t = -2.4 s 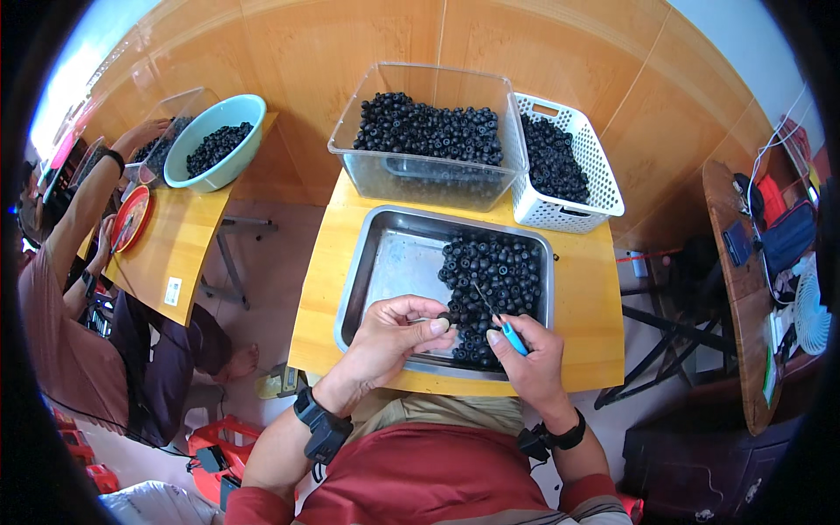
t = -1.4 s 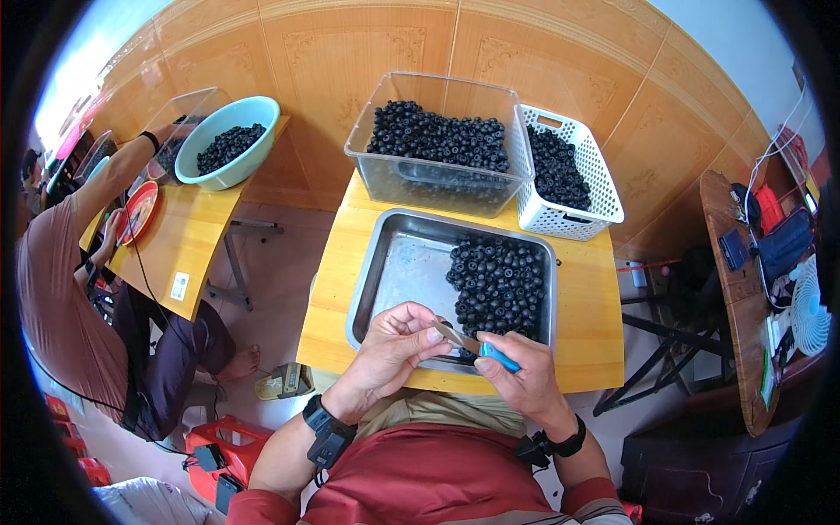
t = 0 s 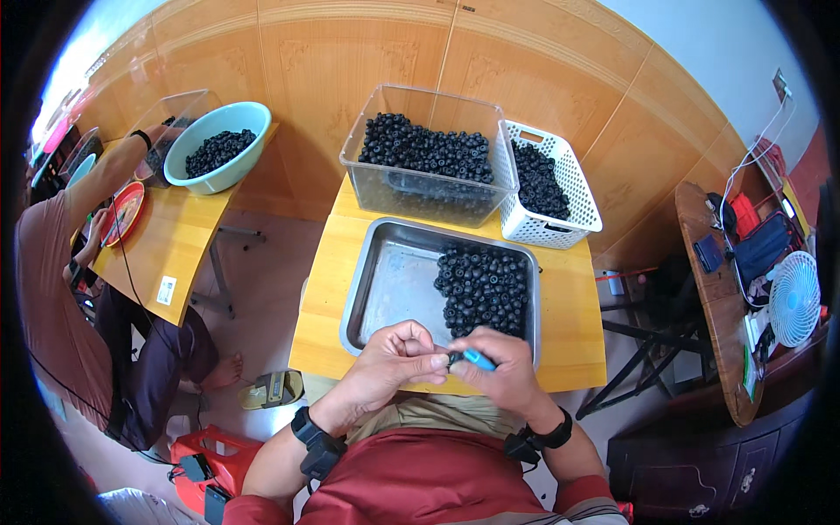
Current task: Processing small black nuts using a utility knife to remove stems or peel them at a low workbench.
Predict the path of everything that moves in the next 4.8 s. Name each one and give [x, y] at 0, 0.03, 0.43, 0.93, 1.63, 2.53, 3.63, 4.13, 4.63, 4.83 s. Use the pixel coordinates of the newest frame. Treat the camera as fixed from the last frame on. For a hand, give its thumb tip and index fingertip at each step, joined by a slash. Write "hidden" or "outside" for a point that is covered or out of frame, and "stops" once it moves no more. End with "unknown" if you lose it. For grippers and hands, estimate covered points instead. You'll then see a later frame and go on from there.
small knife with blue handle: [467, 354] [474, 345] [565, 196] [535, 290] [517, 327] [471, 353] [461, 362] [465, 385] [478, 366] [477, 371]
small black nut: hidden hidden hidden hidden [451, 336] [441, 334] [442, 366] [434, 373] [434, 397] [432, 385]
left hand: [439, 362]/[429, 351] [439, 359]/[428, 350] [431, 343]/[424, 333] [453, 355]/[445, 341] [450, 345]/[443, 339] [429, 335]/[429, 323] [432, 367]/[413, 353] [422, 380]/[408, 360] [424, 396]/[403, 376] [423, 388]/[400, 367]
right hand: [455, 365]/[454, 345] [458, 358]/[459, 337] [552, 203]/[561, 192] [521, 297]/[527, 283] [507, 339]/[512, 328] [468, 364]/[471, 342] [451, 381]/[452, 352] [461, 402]/[463, 368] [470, 383]/[475, 354] [471, 386]/[475, 353]

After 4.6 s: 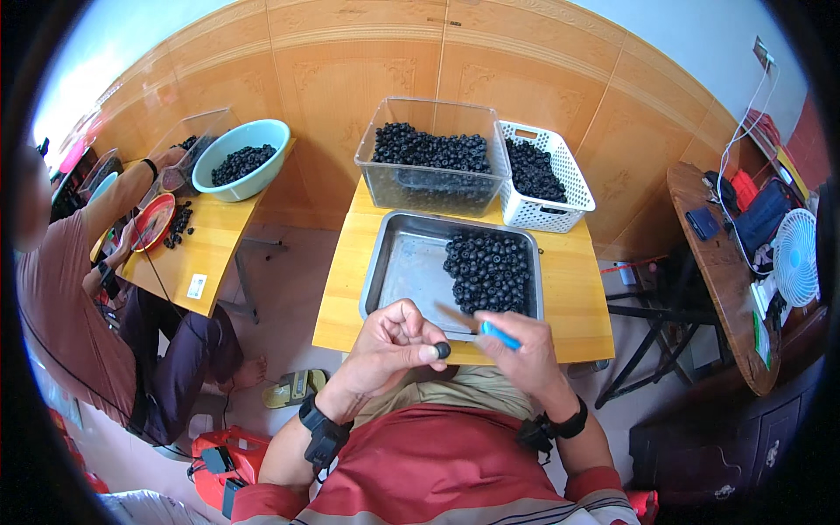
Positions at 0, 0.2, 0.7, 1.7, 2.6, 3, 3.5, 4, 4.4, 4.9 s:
small knife with blue handle: [482, 327] [480, 329] [459, 355] [561, 192] [531, 298] [536, 312] [539, 310] [501, 309] [480, 311] [478, 303]
left hand: [432, 348]/[413, 331] [431, 341]/[411, 324] [435, 335]/[417, 329] [448, 319]/[442, 307] [456, 307]/[462, 293] [456, 308]/[459, 296] [452, 301]/[450, 290] [462, 305]/[465, 295] [463, 302]/[467, 294] [451, 297]/[455, 287]
right hand: [475, 342]/[479, 317] [475, 341]/[477, 313] [455, 344]/[450, 325] [548, 196]/[557, 189] [522, 306]/[530, 292] [527, 320]/[535, 307] [528, 320]/[535, 306] [492, 319]/[497, 303] [477, 321]/[478, 297] [473, 316]/[474, 293]

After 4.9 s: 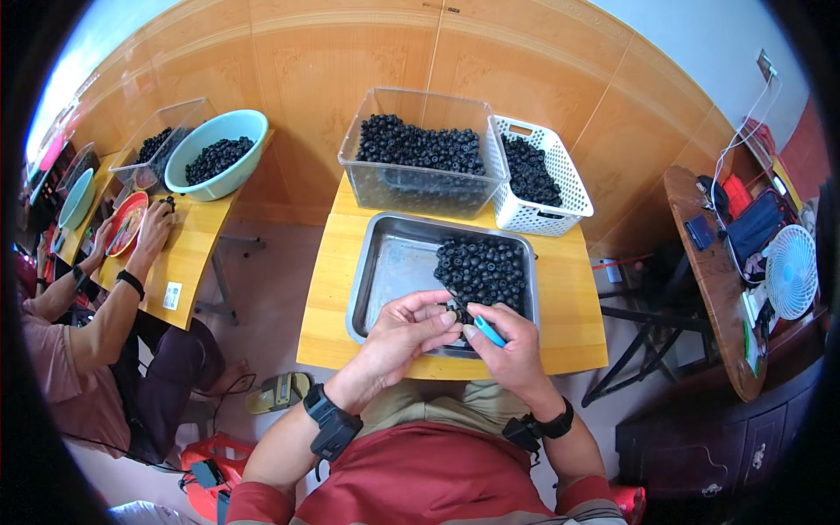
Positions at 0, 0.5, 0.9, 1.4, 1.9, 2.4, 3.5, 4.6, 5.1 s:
small knife with blue handle: [475, 319] [494, 316] [487, 318] [486, 329] [489, 325] [478, 317] [480, 325] [554, 322] [550, 324]
small black nut: [453, 310] [455, 301] [452, 299] [452, 304] [451, 318] [449, 323] [465, 349] hidden hidden
left hand: [446, 314]/[450, 302] [444, 304]/[444, 295] [440, 302]/[443, 292] [437, 305]/[445, 296] [436, 316]/[444, 310] [434, 322]/[444, 315] [454, 344]/[447, 341] [449, 284]/[449, 272] [436, 316]/[440, 304]
right hand: [470, 333]/[471, 308] [489, 327]/[492, 307] [486, 328]/[489, 306] [482, 340]/[488, 315] [485, 340]/[491, 317] [469, 333]/[471, 310] [474, 342]/[465, 338] [539, 334]/[532, 334] [535, 337]/[530, 335]

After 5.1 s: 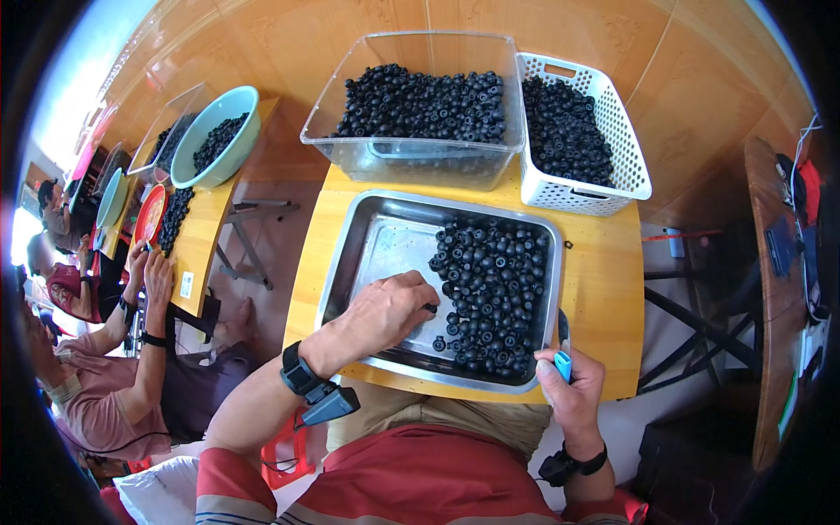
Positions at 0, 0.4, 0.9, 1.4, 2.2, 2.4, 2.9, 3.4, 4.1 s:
small knife with blue handle: [563, 350] [556, 359] [494, 351] [463, 364] [458, 370] [521, 338] [428, 376] [609, 170] [548, 282]
small black nut: [430, 308] [429, 315] [429, 317] [425, 329] [405, 346] [384, 361] hidden hidden hidden
left hand: [428, 318]/[436, 302] [427, 326]/[434, 310] [414, 320]/[426, 306] [407, 333]/[422, 318] [387, 351]/[401, 337] [368, 365]/[382, 352] [406, 370]/[416, 360] [432, 343]/[431, 330] [458, 325]/[459, 309]
right hand: [539, 365]/[535, 358] [531, 371]/[529, 364] [479, 369]/[488, 349] [454, 379]/[470, 350] [459, 373]/[475, 350] [503, 356]/[515, 336] [418, 387]/[423, 357] [585, 181]/[602, 168] [527, 297]/[537, 278]

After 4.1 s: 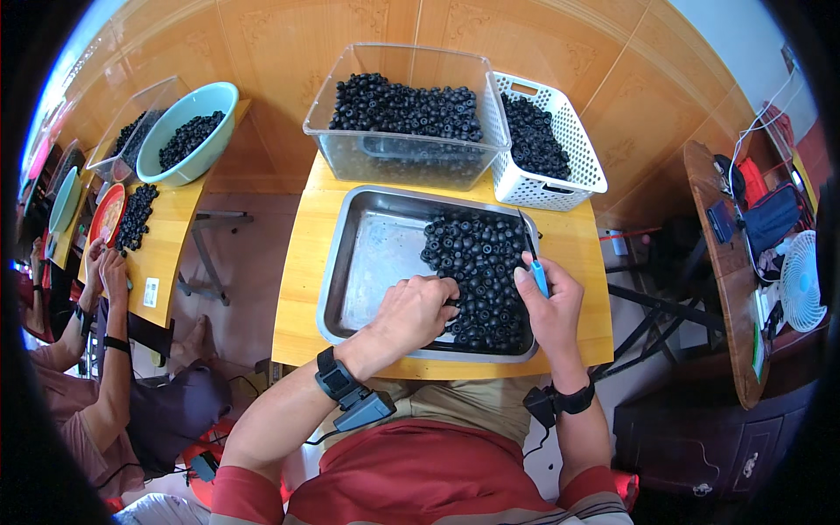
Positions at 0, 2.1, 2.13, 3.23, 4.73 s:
small knife with blue handle: [534, 260] [489, 301] [491, 298] [481, 313] [548, 232]
small black nut: hidden [461, 319] [461, 319] [435, 324] hidden
left hand: [451, 310]/[450, 296] [448, 317]/[453, 313] [448, 317]/[452, 313] [417, 317]/[429, 310] [441, 325]/[437, 306]
right hand: [519, 273]/[523, 259] [471, 323]/[470, 314] [472, 321]/[471, 314] [475, 331]/[482, 307] [536, 238]/[538, 230]

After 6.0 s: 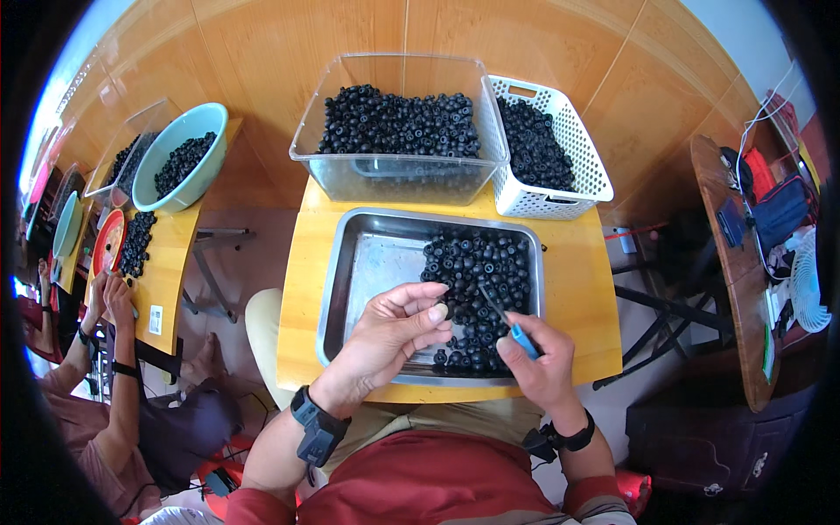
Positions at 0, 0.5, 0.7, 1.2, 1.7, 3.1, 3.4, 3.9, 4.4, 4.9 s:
small knife with blue handle: [511, 325] [480, 344] [480, 350] [530, 312] [462, 352] [554, 281] [550, 290] [541, 311] [543, 319] [547, 330]
small black nut: [445, 303] [443, 314] [444, 321] [437, 349] hidden hidden hidden hidden hidden hidden
left hand: [435, 310]/[443, 290] [424, 316]/[435, 304] [426, 325]/[437, 312] [421, 343]/[433, 334] [434, 348]/[446, 334] [446, 344]/[447, 333] [455, 347]/[458, 333] [458, 353]/[457, 340] [459, 350]/[459, 336] [462, 346]/[470, 335]
right hand: [500, 342]/[508, 317] [476, 361]/[484, 330] [477, 365]/[485, 334] [522, 326]/[526, 308] [451, 367]/[461, 326] [539, 292]/[544, 279] [536, 302]/[539, 287] [528, 321]/[532, 308] [529, 331]/[533, 318] [534, 340]/[538, 327]

